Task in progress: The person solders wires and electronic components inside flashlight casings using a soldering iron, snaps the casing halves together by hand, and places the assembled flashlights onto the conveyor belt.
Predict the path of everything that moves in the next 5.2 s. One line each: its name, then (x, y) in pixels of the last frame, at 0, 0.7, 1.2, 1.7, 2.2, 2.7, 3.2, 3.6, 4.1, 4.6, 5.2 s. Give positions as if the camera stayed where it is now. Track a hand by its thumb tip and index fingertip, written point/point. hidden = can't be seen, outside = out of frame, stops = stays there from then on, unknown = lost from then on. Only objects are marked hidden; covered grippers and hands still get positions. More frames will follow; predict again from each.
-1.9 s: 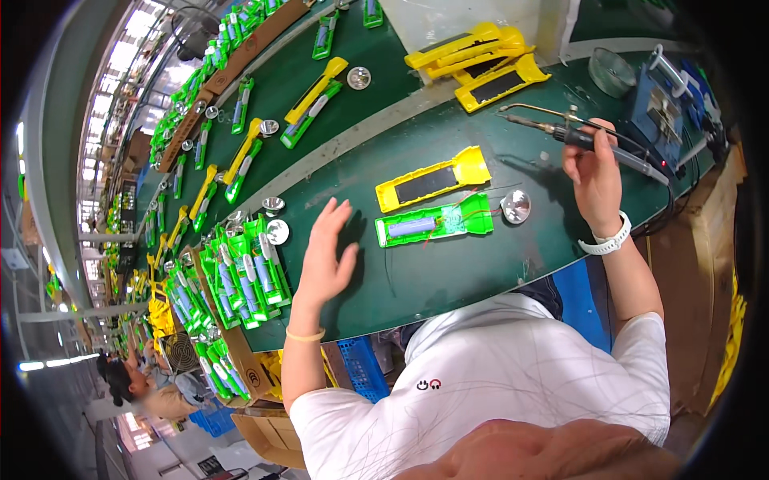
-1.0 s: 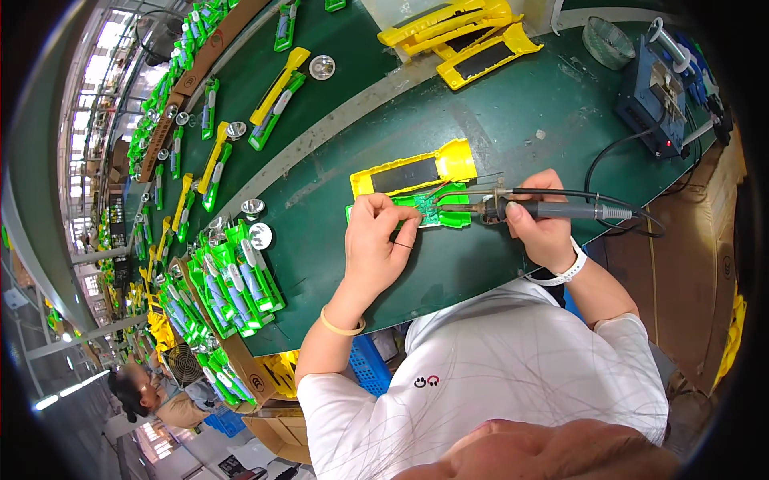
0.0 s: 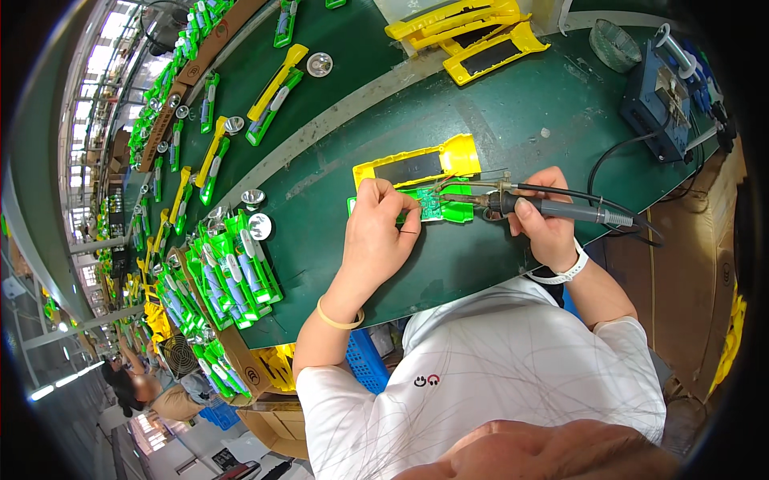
soldering iron: (535, 206) (536, 206) (529, 214) (550, 200) (581, 169) (582, 157) (553, 183) (540, 192) (535, 193) (516, 157) (522, 161)
yellow casing half with black panel: (415, 167) (415, 167) (415, 167) (415, 167) (415, 167) (415, 167) (429, 181) (435, 182) stops
left hand: (414, 216)/(409, 207) (407, 220)/(417, 208) (408, 228)/(421, 214) (410, 225)/(419, 212) (439, 186)/(436, 184) (435, 175)/(432, 170) (434, 196)/(435, 190) (433, 197)/(432, 190) (435, 193)/(432, 187) (433, 193)/(431, 189) (434, 200)/(431, 189)
right hand: (517, 205)/(527, 192) (517, 202)/(529, 191) (506, 213)/(520, 201) (541, 194)/(550, 185) (585, 163)/(585, 153) (581, 148)/(582, 141) (542, 181)/(549, 168) (519, 192)/(532, 181) (512, 196)/(526, 183) (501, 156)/(503, 139) (506, 159)/(508, 142)

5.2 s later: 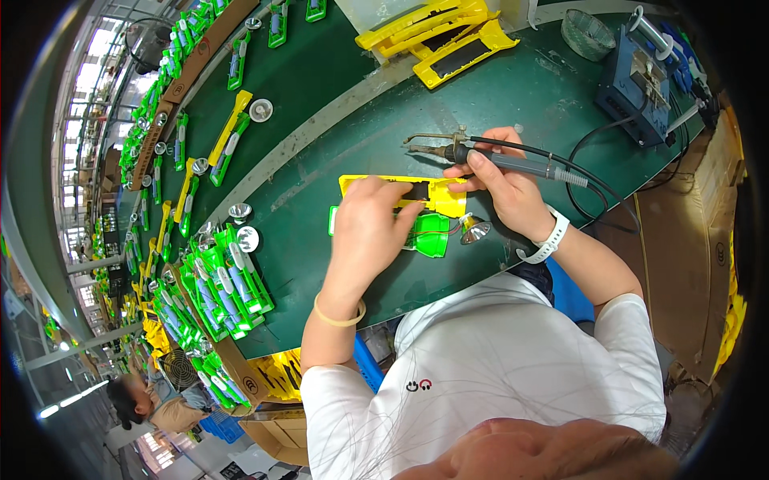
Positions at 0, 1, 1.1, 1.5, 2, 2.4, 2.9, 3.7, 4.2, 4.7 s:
soldering iron: (493, 160) (454, 180) (454, 180) (452, 181) (504, 147) (497, 158) (496, 163) (523, 201) (523, 198) (526, 195)
yellow casing half with black panel: (411, 192) (387, 187) (387, 187) (387, 187) (406, 188) (404, 189) (408, 190) (422, 191) stops
left hand: (408, 205)/(404, 195) (361, 199)/(360, 193) (361, 198)/(361, 192) (363, 200)/(364, 194) (363, 199)/(361, 195) (363, 198)/(362, 195) (404, 203)/(401, 196) (418, 203)/(415, 200) stops
right hand: (475, 159)/(477, 142) (430, 187)/(444, 172) (430, 188)/(445, 172) (430, 190)/(442, 174) (492, 145)/(498, 138) (482, 156)/(485, 143) (479, 162)/(483, 147) (498, 207)/(513, 190) (500, 204)/(513, 191) (504, 198)/(518, 185)

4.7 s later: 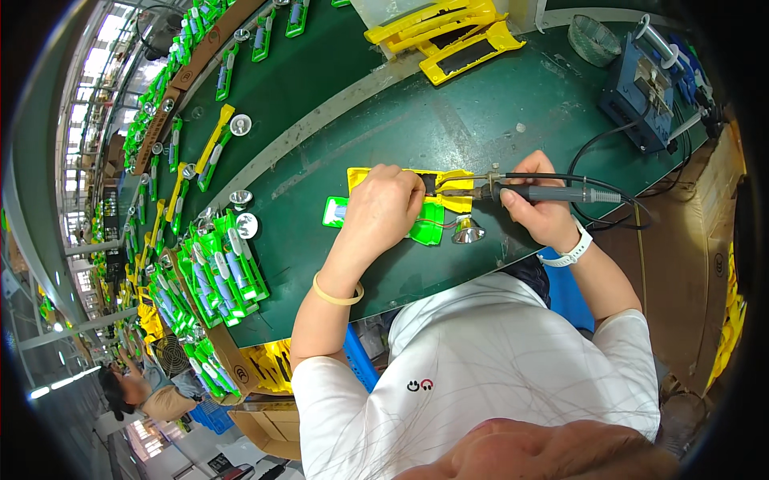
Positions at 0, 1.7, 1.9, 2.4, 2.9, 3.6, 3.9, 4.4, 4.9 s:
soldering iron: (524, 193) (544, 97) (552, 120) (527, 123) (533, 134) (547, 138) (551, 169) (517, 183) (513, 190)
green flashlight casing with battery and reflector: (415, 222) (415, 222) (394, 235) (266, 88) (243, 118) stops
yellow casing half with black panel: (421, 186) (401, 188) (405, 219) (270, 78) (261, 81) stops
yellow casing half with black panel: (469, 55) (436, 119) (453, 126) (436, 138) (430, 134) (399, 160) stops
green flashlight casing with battery and reflector: (262, 38) (262, 38) (262, 38) (262, 38) (237, 43) (394, 203) (403, 197) stops
left hand: (416, 194)/(413, 194) (373, 174)/(375, 163) (369, 234)/(378, 202) (273, 114)/(252, 94) (250, 63)/(230, 71) (370, 233)/(364, 193) (397, 223)/(399, 198) (407, 209)/(403, 204) (404, 207)/(399, 204)
right hand: (502, 195)/(517, 183) (549, 84)/(517, 83) (566, 110)/(536, 102) (544, 119)/(523, 109) (553, 134)/(532, 127) (557, 130)/(534, 122) (554, 165)/(553, 146) (493, 185)/(508, 169) (485, 194)/(499, 179)

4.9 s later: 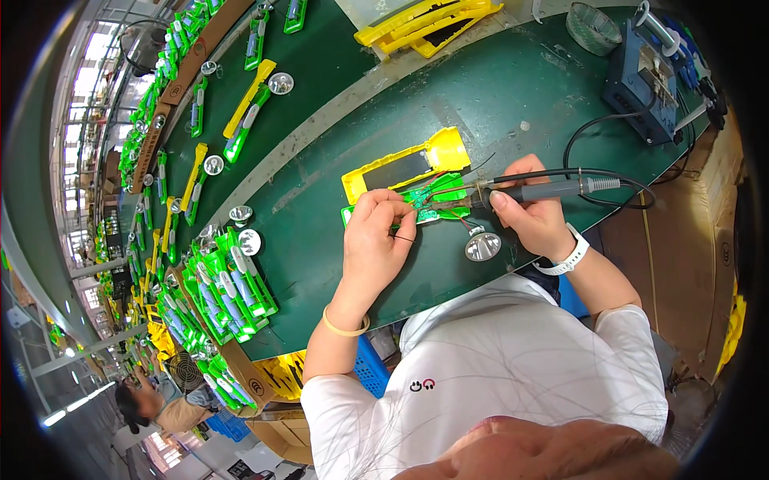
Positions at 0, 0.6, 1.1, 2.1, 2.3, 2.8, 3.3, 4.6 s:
soldering iron: (521, 193) (528, 189) (532, 191) (549, 174) (539, 151) (490, 101) (539, 160) (500, 142)
yellow casing half with black panel: (402, 167) (402, 167) (402, 167) (402, 167) (405, 168) (409, 160) (411, 187) (419, 187)
left hand: (409, 215)/(405, 213) (411, 218)/(401, 209) (397, 231)/(399, 217) (400, 235)/(416, 215) (412, 235)/(417, 210) (435, 185)/(432, 180) (417, 198)/(416, 194) (416, 195)/(413, 195)
right hand: (493, 199)/(506, 182) (513, 190)/(522, 174) (515, 193)/(524, 175) (546, 166)/(542, 154) (546, 141)/(534, 136) (481, 97)/(475, 96) (524, 160)/(531, 150) (485, 139)/(487, 130)

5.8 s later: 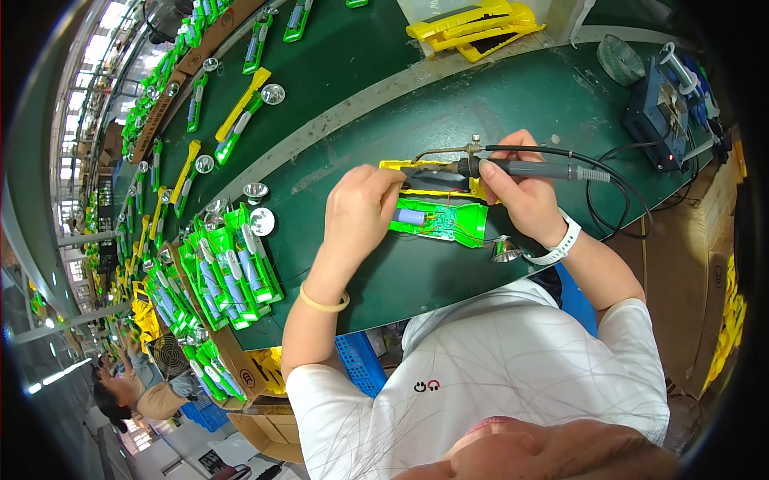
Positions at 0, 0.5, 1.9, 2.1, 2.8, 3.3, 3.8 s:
soldering iron: (502, 168) (486, 178) (567, 154) (568, 154) (581, 160) (628, 162) (621, 159)
yellow casing half with black panel: (433, 179) (420, 179) (442, 208) (438, 201) (306, 57) stops
green flashlight casing with battery and reflector: (433, 220) (433, 220) (420, 226) (422, 223) (301, 80) stops
green flashlight casing with battery and reflector: (298, 17) (298, 17) (298, 17) (298, 17) (278, 20) (474, 196) (481, 214)
yellow casing half with black panel: (455, 20) (455, 20) (455, 20) (455, 20) (455, 20) (455, 20) (481, 18)
left hand: (393, 187)/(394, 180) (393, 191)/(396, 183) (399, 230)/(406, 197) (393, 231)/(393, 200) (287, 42)/(255, 34) (432, 224)/(446, 178) (455, 50)/(457, 19)
right hand: (484, 170)/(497, 161) (467, 183)/(480, 172) (560, 145)/(559, 137) (571, 148)/(568, 137) (592, 154)/(582, 150) (635, 163)/(629, 151) (618, 151)/(619, 146)

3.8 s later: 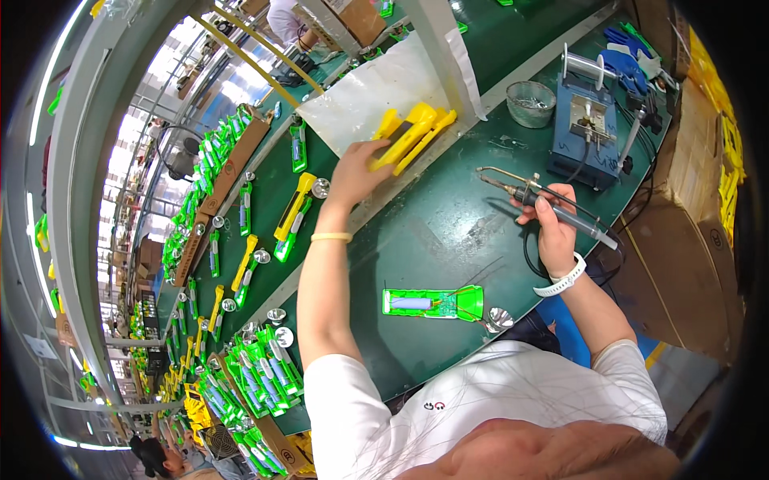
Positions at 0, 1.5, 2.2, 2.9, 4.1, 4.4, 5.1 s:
soldering iron: (547, 206) (545, 203) (485, 261) (484, 279) (488, 272) (492, 271) (494, 267)
green flashlight casing with battery and reflector: (433, 302) (433, 302) (404, 296) stops
yellow casing half with black panel: (402, 136) (435, 255) (406, 267) stops
left hand: (392, 173)/(386, 144) (416, 319)/(405, 271) (406, 312)/(402, 307) (401, 310)/(397, 304) (395, 317)/(395, 306) (399, 314)/(403, 304) (399, 314)/(405, 306)
right hand: (539, 201)/(543, 194) (546, 199)/(546, 189) (478, 259)/(481, 248) (470, 284)/(479, 272) (474, 277)/(482, 262) (476, 274)/(489, 263) (478, 271)/(489, 258)

